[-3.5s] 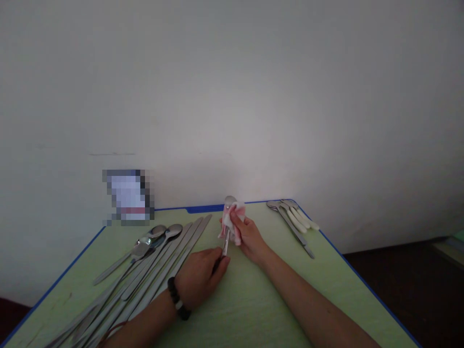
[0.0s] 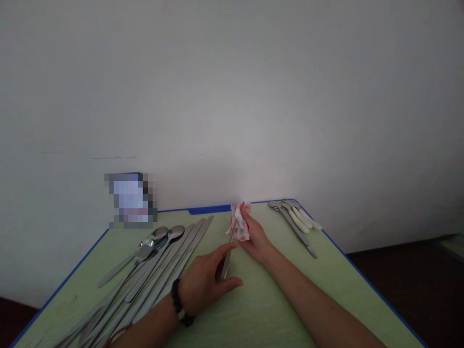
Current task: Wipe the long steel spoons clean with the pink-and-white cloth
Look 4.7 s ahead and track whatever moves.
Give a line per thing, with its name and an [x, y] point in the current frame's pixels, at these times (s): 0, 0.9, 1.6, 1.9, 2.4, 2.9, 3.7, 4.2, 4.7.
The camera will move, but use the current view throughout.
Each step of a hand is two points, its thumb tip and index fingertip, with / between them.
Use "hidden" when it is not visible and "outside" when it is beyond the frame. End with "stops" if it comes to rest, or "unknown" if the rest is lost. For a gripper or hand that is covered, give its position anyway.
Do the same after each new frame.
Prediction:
pink-and-white cloth: [240, 221] [242, 219] [245, 219] [244, 218] [238, 220] [238, 219] [235, 219] [231, 219] [230, 222]
long steel spoon: [229, 250] [228, 245] [233, 246] [233, 245] [232, 247] [232, 243] [228, 240] stops
left hand: [238, 276]/[235, 244] [227, 257]/[232, 240] [227, 260]/[238, 244] [228, 260]/[237, 242] [228, 266]/[241, 245] [214, 266]/[242, 240] [211, 276]/[245, 248] [211, 273]/[243, 251] [218, 273]/[240, 262]
right hand: [241, 206]/[235, 212] [245, 204]/[239, 204] [253, 202]/[242, 205] [251, 201]/[239, 205] [243, 204]/[231, 208] [246, 201]/[230, 205] [252, 202]/[234, 207] [242, 207]/[235, 210] [238, 210]/[233, 210]

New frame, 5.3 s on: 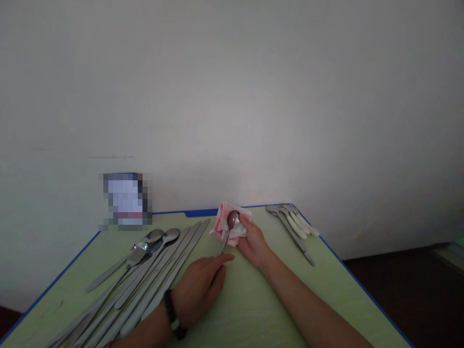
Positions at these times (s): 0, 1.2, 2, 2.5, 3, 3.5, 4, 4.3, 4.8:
pink-and-white cloth: [231, 223] [231, 229] [239, 224] [240, 227] [243, 226] [232, 232] [236, 229] [240, 226] [232, 231]
long steel spoon: [223, 246] [222, 256] [223, 241] [224, 246] [229, 246] [227, 243] [227, 242] [232, 236] [230, 229]
left hand: [224, 265]/[235, 254] [223, 277]/[235, 275] [221, 245]/[225, 241] [225, 249]/[230, 263] [227, 256]/[212, 286] [227, 254]/[215, 282] [224, 252]/[216, 280] [223, 251]/[218, 275] [225, 250]/[221, 269]
right hand: [238, 212]/[235, 212] [228, 226]/[229, 219] [240, 212]/[237, 211] [236, 215]/[235, 217] [249, 205]/[237, 215] [236, 212]/[227, 224] [242, 209]/[232, 218] [245, 207]/[238, 211] [238, 212]/[225, 220]

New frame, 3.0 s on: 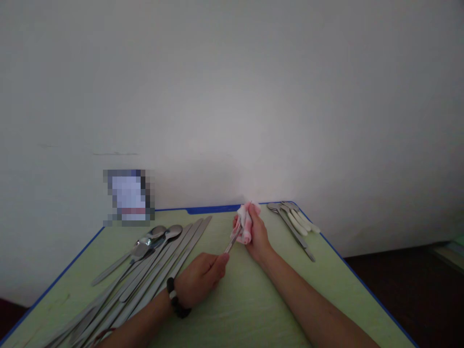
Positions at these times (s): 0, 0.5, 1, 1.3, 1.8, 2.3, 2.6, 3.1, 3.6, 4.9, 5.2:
pink-and-white cloth: [245, 223] [234, 229] [238, 227] [242, 224] [234, 228] [231, 231] [229, 225] [221, 234] [219, 235] hidden [232, 225]
long steel spoon: [231, 243] [229, 240] [230, 239] [234, 233] [232, 226] [232, 224] [228, 220] [218, 234] [216, 236] [214, 218] [218, 220]
left hand: [229, 252]/[214, 282] [229, 250]/[217, 278] [227, 249]/[219, 276] [226, 248]/[220, 271] [227, 246]/[224, 266] [226, 245]/[220, 265] [204, 231]/[210, 252] [214, 234]/[219, 257] [213, 232]/[207, 226] [204, 231]/[212, 244] [208, 234]/[215, 246]
right hand: [250, 203]/[239, 213] [238, 210]/[229, 221] [243, 207]/[234, 215] [246, 206]/[240, 209] [240, 210]/[227, 218] [229, 215]/[224, 226] [228, 227]/[222, 221] [223, 233]/[213, 224] [222, 235]/[213, 228] unknown

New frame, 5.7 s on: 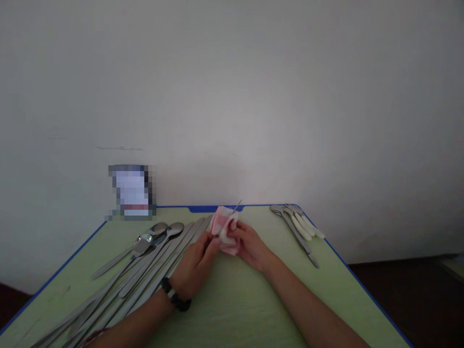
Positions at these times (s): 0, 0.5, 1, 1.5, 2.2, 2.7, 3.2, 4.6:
long steel spoon: [225, 225] [224, 227] [223, 228] [225, 229] [229, 222] [229, 229] [228, 235] [216, 226]
left hand: [219, 238]/[220, 245] [228, 246]/[221, 247] [225, 247]/[221, 247] [226, 246]/[219, 259] [227, 250]/[221, 253] unknown
right hand: [231, 228]/[228, 223] [236, 220]/[224, 223] [234, 216]/[224, 224] [222, 231]/[221, 231] [226, 230]/[223, 227] [222, 237]/[223, 234] [234, 218]/[231, 220] [237, 223]/[234, 221]

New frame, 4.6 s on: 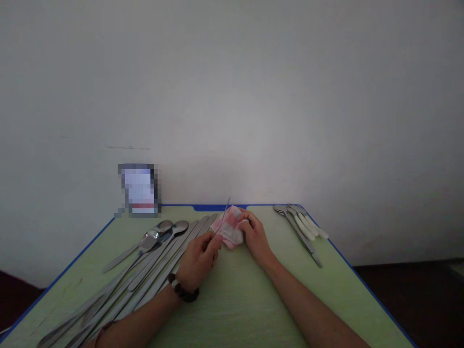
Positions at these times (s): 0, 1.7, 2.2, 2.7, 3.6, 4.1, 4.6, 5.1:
pink-and-white cloth: [231, 226] [244, 224] [245, 223] [245, 223] [244, 222] [233, 226] [226, 224] [226, 223]
long steel spoon: [220, 224] [297, 226] stops
long steel spoon: [137, 246] [137, 246] [137, 246] [137, 246] [137, 246] [137, 246] [135, 248] [137, 230]
left hand: [221, 235]/[218, 251] [245, 238]/[248, 223] [246, 242]/[247, 224] [246, 241]/[248, 224] [244, 239]/[246, 224] [213, 227]/[214, 215] [157, 231]/[157, 225] [155, 225]/[152, 231]
right hand: [241, 222]/[238, 219] [299, 214]/[294, 214] [294, 218]/[290, 219] [292, 218]/[287, 219] [282, 217]/[282, 211] [255, 233]/[242, 223] [230, 235]/[229, 227] [230, 234]/[230, 226]

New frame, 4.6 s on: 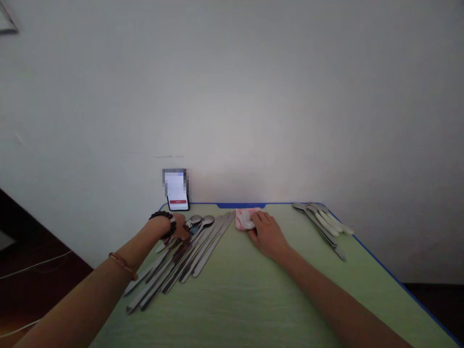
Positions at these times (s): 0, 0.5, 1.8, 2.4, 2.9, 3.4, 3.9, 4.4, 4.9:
pink-and-white cloth: [247, 218] [247, 218] [248, 219] [248, 218] [249, 218] [255, 213] [259, 206] [265, 221] [263, 218]
long steel spoon: [160, 266] [160, 266] [160, 266] [184, 248] [200, 237] [228, 230] [237, 228] [248, 227] [248, 229]
long steel spoon: [174, 237] [175, 221] [170, 235] stops
left hand: [190, 223]/[190, 219] [189, 218]/[186, 223] [193, 226]/[191, 216] [206, 224]/[204, 219] [212, 219]/[208, 224] [236, 221]/[234, 228] unknown
right hand: [252, 228]/[250, 222] [252, 227]/[251, 220] [252, 227]/[251, 221] [253, 227]/[251, 222] [253, 224]/[253, 220] [258, 220]/[260, 215] [265, 211]/[265, 212] [269, 218]/[267, 219] [270, 215]/[263, 214]

